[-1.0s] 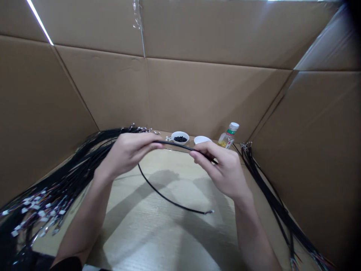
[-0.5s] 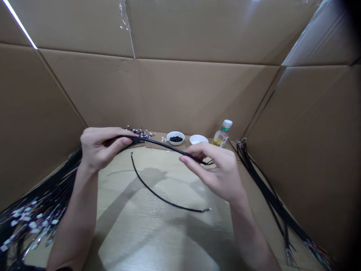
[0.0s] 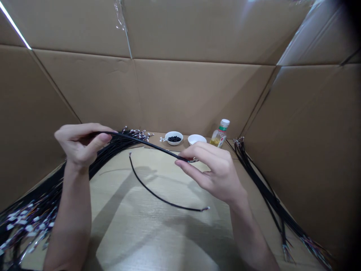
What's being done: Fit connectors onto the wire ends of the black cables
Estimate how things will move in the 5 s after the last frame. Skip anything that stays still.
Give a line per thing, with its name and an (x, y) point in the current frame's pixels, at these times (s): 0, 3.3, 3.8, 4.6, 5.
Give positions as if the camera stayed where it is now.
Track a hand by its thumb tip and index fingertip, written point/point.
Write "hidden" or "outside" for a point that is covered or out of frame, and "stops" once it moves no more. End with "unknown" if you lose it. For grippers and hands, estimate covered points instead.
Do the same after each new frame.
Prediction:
long black cable with colored wire ends: (144, 143) (209, 164) (211, 178) (186, 162) (186, 176)
left hand: (111, 131)/(115, 130) (160, 153)/(157, 161) (158, 157)/(152, 168) (154, 155)/(155, 159) (153, 154)/(146, 150)
right hand: (178, 160)/(182, 162) (206, 144)/(206, 136) unknown

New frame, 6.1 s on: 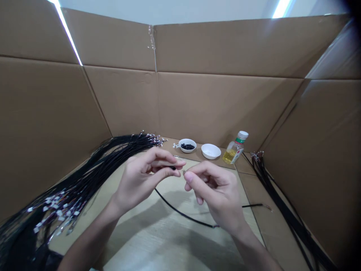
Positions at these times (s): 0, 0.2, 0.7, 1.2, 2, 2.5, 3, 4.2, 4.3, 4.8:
long black cable with colored wire ends: (248, 205) (248, 204) (246, 202) (207, 188) (209, 186) (212, 186) (221, 175) (221, 203) (215, 196) (214, 195)
small black connector sleeve: (173, 168) (178, 168) (179, 171) (178, 173) (179, 171) (183, 172) (183, 181) (188, 185) (189, 182) (189, 180)
left hand: (178, 167)/(174, 163) (182, 170)/(180, 164) (184, 174)/(188, 155) (180, 178)/(188, 150) (180, 169)/(178, 168) (187, 177)/(178, 176) (189, 185)/(179, 186) (193, 182)/(179, 182) (193, 182)/(183, 179) (193, 175)/(188, 180)
right hand: (186, 172)/(185, 185) (186, 173)/(186, 185) (186, 174)/(186, 186) (187, 178)/(186, 188) (189, 177)/(187, 185) (192, 177)/(190, 184) (193, 191)/(189, 191) (197, 191)/(207, 213) (197, 189)/(206, 209) (195, 185)/(205, 208)

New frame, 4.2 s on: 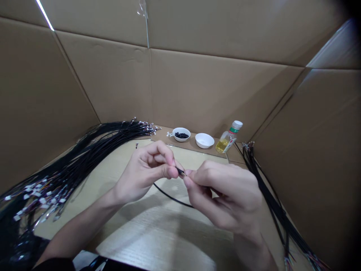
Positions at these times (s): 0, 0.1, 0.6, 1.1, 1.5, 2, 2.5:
long black cable with colored wire ends: (213, 190) (207, 183) (206, 182) (209, 175) (205, 170) (201, 164) (193, 166)
left hand: (185, 169)/(170, 169) (185, 169)/(174, 166) (185, 162)/(179, 167) (181, 168)/(182, 166) (181, 168)/(185, 164) (176, 166)/(183, 164) (185, 169)/(187, 168)
right hand: (189, 178)/(198, 200) (189, 176)/(197, 196) (187, 172)/(196, 195) (179, 171)/(184, 174) (179, 174)/(185, 173) (177, 168)/(184, 170) (172, 178)/(186, 147)

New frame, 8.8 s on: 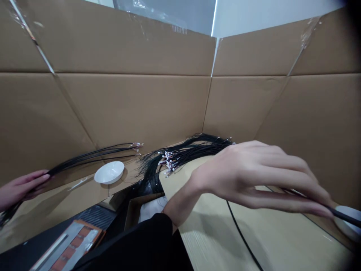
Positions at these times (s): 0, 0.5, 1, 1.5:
long black cable with colored wire ends: hidden (350, 174) outside (298, 163)

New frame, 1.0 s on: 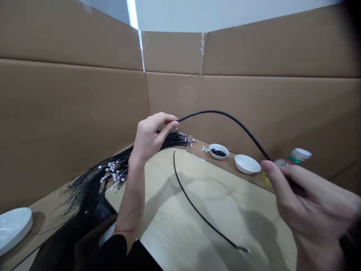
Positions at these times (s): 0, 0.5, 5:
long black cable with colored wire ends: (226, 114) (204, 142) (240, 196)
left hand: (178, 122)/(177, 124) (166, 124)/(168, 126) (209, 148)/(209, 127)
right hand: (265, 167)/(276, 183) (236, 185)/(262, 208) (260, 159)/(261, 144)

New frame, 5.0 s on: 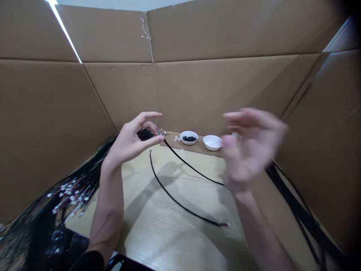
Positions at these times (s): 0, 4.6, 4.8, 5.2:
long black cable with colored wire ends: (200, 174) (177, 202) (188, 210) (195, 197)
right hand: (203, 137)/(205, 123) (162, 159)/(166, 165) (165, 159)/(174, 166) (165, 161)/(172, 167)

